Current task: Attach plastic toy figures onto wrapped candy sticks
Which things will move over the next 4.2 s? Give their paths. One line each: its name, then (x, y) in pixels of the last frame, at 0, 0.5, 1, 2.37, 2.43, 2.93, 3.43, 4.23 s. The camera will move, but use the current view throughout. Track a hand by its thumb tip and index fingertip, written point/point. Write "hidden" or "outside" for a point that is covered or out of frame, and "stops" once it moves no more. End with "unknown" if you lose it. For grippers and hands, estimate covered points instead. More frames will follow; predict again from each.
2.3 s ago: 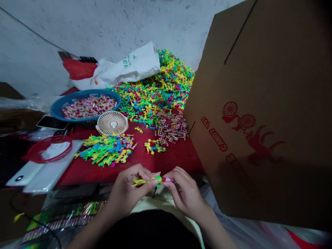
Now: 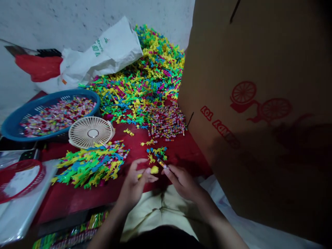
yellow plastic toy figure: (150, 172) (142, 174) (145, 169) (144, 185) (144, 186) (146, 183) (86, 158) hidden
red and pink wrapped candy stick: (162, 164) hidden hidden (163, 177) (163, 178) (160, 176) hidden hidden
yellow plastic toy figure: (151, 158) (151, 158) (151, 158) (151, 158) (151, 158) (151, 158) (151, 158) (149, 170)
wrapped candy stick: hidden hidden hidden (172, 172) (172, 173) (166, 174) (174, 161) (172, 166)
left hand: (152, 169)/(145, 163) (144, 168)/(145, 166) (150, 170)/(151, 167) (149, 183)/(153, 177) (150, 183)/(153, 178) (151, 180)/(154, 176) (95, 153)/(92, 151) (147, 170)/(151, 175)
right hand: (167, 170)/(165, 178) (174, 165)/(176, 169) (171, 159)/(174, 164) (168, 175)/(162, 176) (168, 176)/(162, 177) (164, 175)/(159, 179) (169, 158)/(168, 157) (167, 165)/(166, 165)

